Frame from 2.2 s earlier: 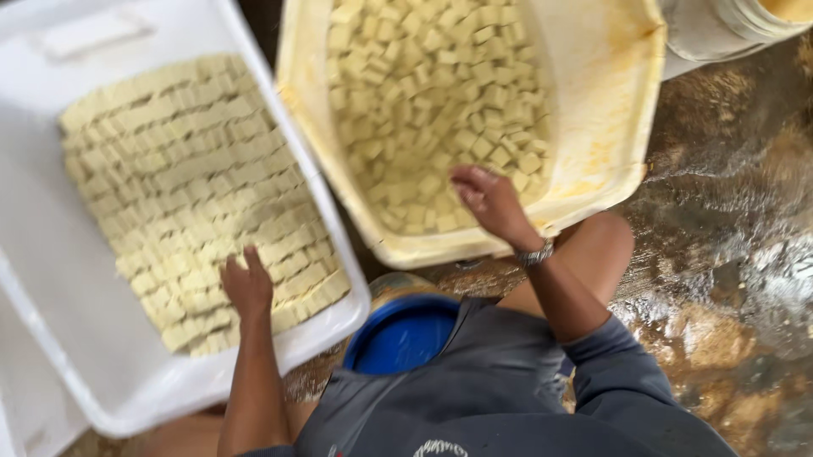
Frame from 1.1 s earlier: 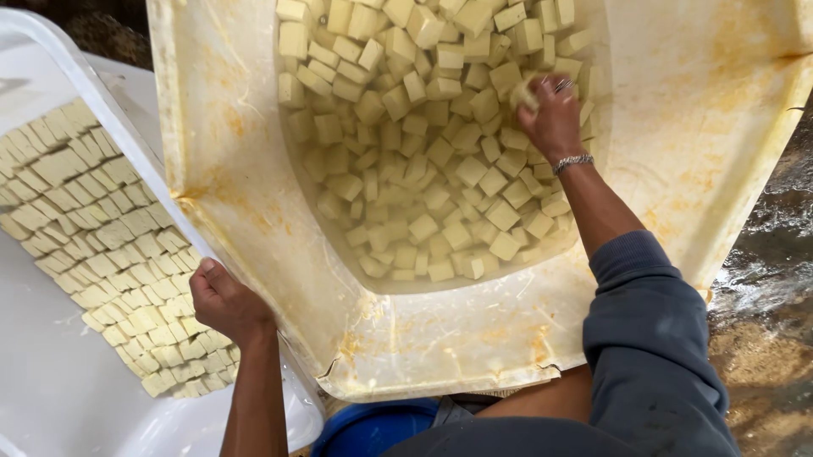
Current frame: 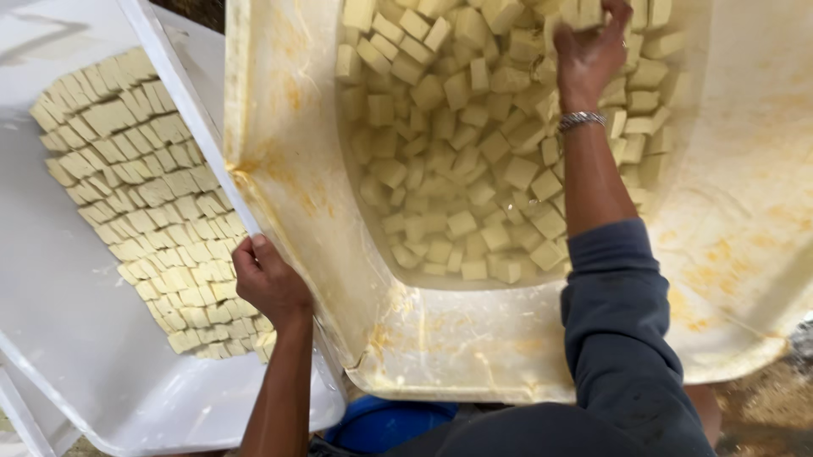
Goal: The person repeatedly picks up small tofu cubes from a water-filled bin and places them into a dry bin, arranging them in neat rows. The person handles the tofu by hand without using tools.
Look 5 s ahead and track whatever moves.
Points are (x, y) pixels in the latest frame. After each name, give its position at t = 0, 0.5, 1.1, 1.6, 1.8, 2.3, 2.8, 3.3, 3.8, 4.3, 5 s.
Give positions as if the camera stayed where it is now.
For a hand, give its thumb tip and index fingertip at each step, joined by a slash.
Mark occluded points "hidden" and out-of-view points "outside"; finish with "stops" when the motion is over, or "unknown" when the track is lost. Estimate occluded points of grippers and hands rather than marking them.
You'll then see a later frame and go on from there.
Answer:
bunch of pale tofu cubes: (578, 18) (561, 36) (393, 227) outside outside outside (140, 440) (271, 384) hidden hidden (262, 394)
left hand: (258, 240)/(267, 243) (283, 230)/(283, 227) (291, 282)/(286, 263) (263, 426)/(281, 402) (263, 433)/(277, 408) (192, 438)/(234, 388) (118, 439)/(183, 379) (269, 364)/(282, 368) (293, 345)/(311, 352) (292, 351)/(283, 328) (307, 321)/(310, 324)
right hand: (561, 35)/outside (530, 81)/(559, 38) (395, 239)/(444, 172) outside outside (259, 435)/(237, 431) (192, 425)/(138, 413) (308, 390)/(292, 377) (313, 383)/(325, 374) (421, 419)/(412, 411) (621, 192)/(615, 180)

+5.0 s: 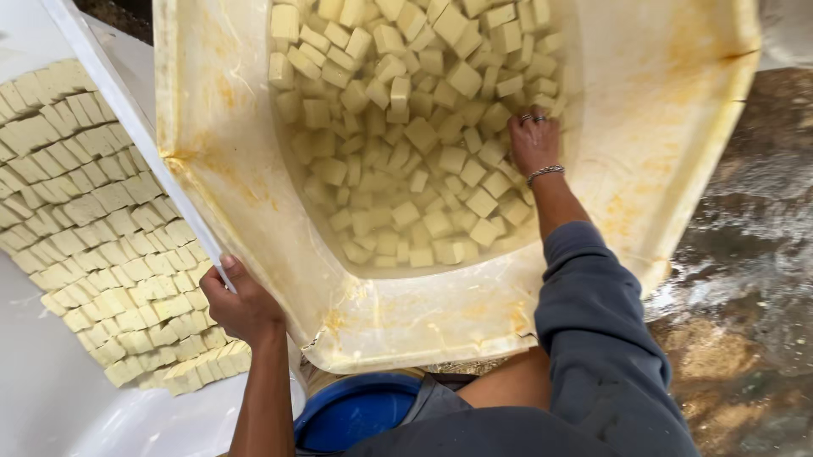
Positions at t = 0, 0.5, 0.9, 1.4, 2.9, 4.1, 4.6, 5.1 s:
bunch of pale tofu cubes: hidden (457, 151) (454, 159) (420, 137) (351, 196) hidden hidden hidden
left hand: (226, 257)/(232, 270) (231, 255)/(237, 266) (229, 258)/(232, 268) (231, 261)/(234, 271) (255, 279)/(248, 280) outside outside outside
right hand: (517, 137)/(512, 127) (460, 168)/(459, 153) (450, 175)/(450, 152) (409, 151)/(420, 126) (354, 223)/(348, 191) (156, 406)/(125, 398) (194, 398)/(192, 384) (184, 397)/(182, 387)

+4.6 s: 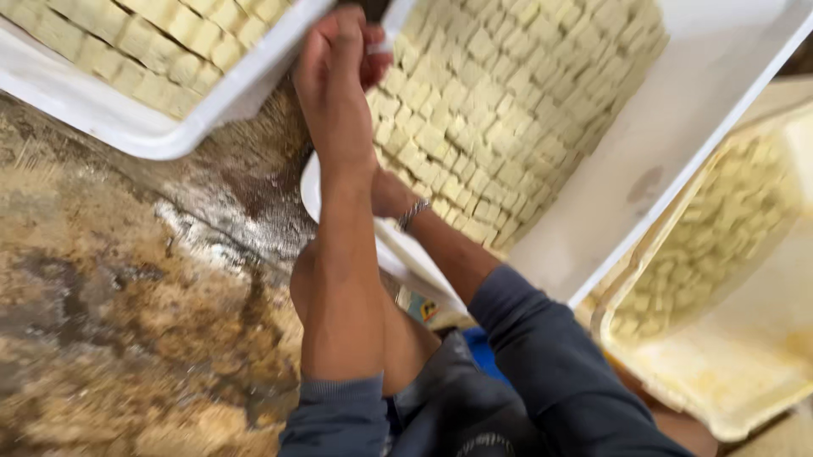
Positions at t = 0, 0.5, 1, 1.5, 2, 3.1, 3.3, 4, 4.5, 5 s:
bunch of pale tofu cubes: hidden hidden hidden hidden hidden hidden hidden (568, 257) (559, 213) (578, 210)
left hand: (336, 14)/(361, 17) (355, 13)/(369, 9) (378, 18)/(386, 9) (469, 68)/(463, 74) (612, 226)/(580, 191) (631, 232)/(608, 198) (625, 233)/(602, 200) (630, 232)/(612, 199) stops
right hand: (356, 197)/(357, 183) (362, 192)/(357, 179) (369, 182)/(367, 153) (449, 201)/(446, 175) (666, 300)/(664, 291) (563, 260)/(575, 248) (563, 266)/(571, 255) (560, 263)/(574, 245) (557, 229)/(561, 207) (564, 224)/(581, 204)

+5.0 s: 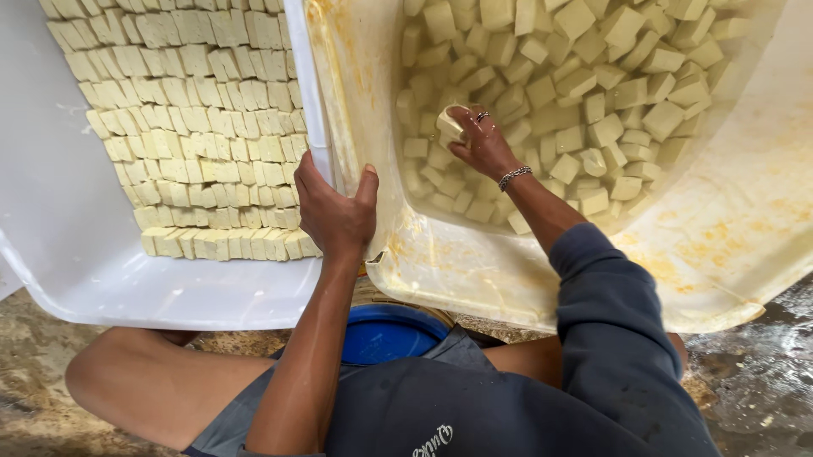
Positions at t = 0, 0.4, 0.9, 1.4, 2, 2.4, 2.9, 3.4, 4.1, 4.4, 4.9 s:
bunch of pale tofu cubes: (453, 123) (433, 148) (429, 153) (439, 146) (351, 199) (310, 234) (340, 232) (363, 233) hidden hidden hidden
left hand: (368, 170)/(311, 150) (372, 173)/(309, 152) (366, 178)/(306, 156) (373, 179)/(314, 153) (372, 193)/(381, 170) (240, 221)/(248, 213) (304, 209)/(327, 216) (324, 210)/(340, 222) (313, 193)/(302, 164) (347, 165)/(286, 154) (349, 153)/(285, 143)
right hand: (450, 149)/(450, 115) (437, 161)/(420, 142) (441, 167)/(426, 146) (433, 169)/(446, 124) (344, 236)/(356, 172) (319, 259)/(294, 219) (364, 230)/(347, 214) (383, 222)/(376, 213) (495, 241)/(491, 225) (608, 171)/(608, 152) (574, 157)/(599, 153)

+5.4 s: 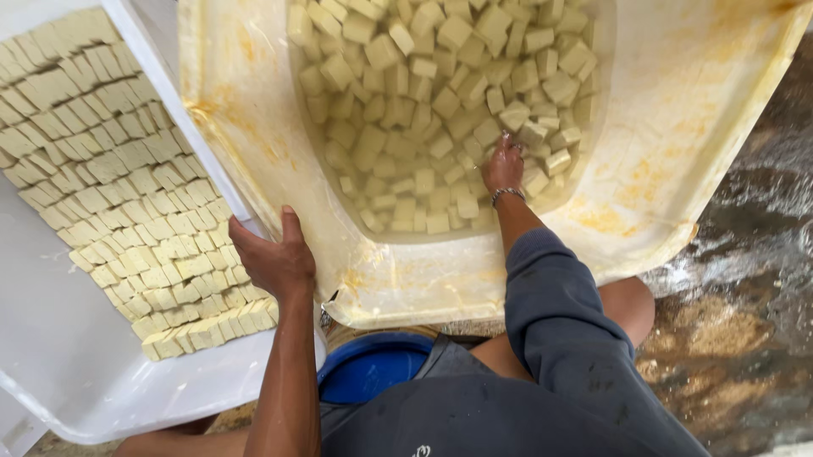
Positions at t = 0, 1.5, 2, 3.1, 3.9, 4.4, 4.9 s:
bunch of pale tofu cubes: hidden (491, 134) (484, 145) (220, 346) (251, 326) (225, 323) hidden
left hand: (288, 210)/(233, 219) (291, 210)/(234, 214) (290, 211)/(235, 210) (174, 324)/(184, 316) (220, 291)/(250, 297) (215, 296)/(244, 305) (275, 227)/(239, 208)
right hand: (489, 155)/(509, 126) (487, 155)/(489, 124) (486, 161)/(480, 131) (246, 346)/(213, 311) (276, 316)/(267, 299) (240, 321)/(227, 302) (376, 249)/(374, 229)

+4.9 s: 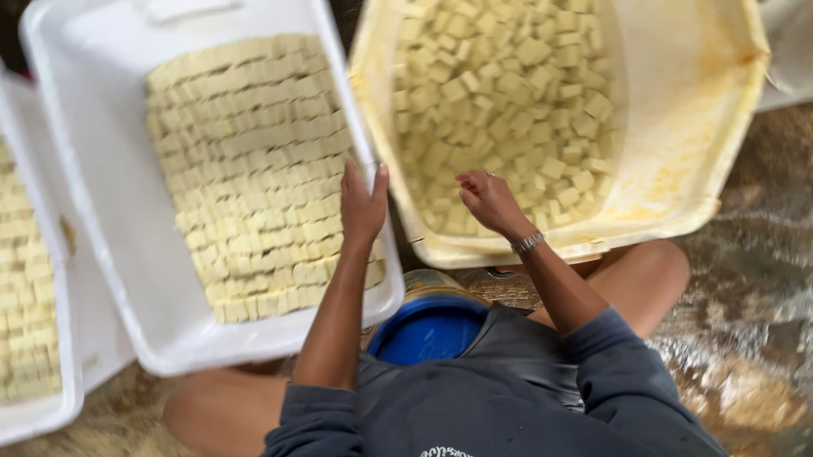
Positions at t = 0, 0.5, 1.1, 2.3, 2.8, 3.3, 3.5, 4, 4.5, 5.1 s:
bunch of pale tofu cubes: hidden hidden hidden (501, 67) (479, 78) (476, 85) (490, 84) (403, 218) (311, 265) (258, 330)
left hand: (382, 173)/(347, 166) (395, 164)/(343, 152) (392, 166)/(341, 156) (390, 165)/(340, 152) (391, 167)/(341, 153) (390, 165)/(339, 151) (395, 173)/(347, 157) (351, 234)/(374, 211) (264, 294)/(302, 257) (221, 307)/(237, 305)
right hand: (462, 191)/(459, 178) (512, 121)/(508, 109) (516, 114)/(518, 96) (489, 88)/(495, 64) (464, 84)/(490, 66) (470, 102)/(494, 74) (483, 92)/(502, 66) (397, 247)/(418, 187) (307, 303)/(308, 250) (289, 330)/(261, 313)

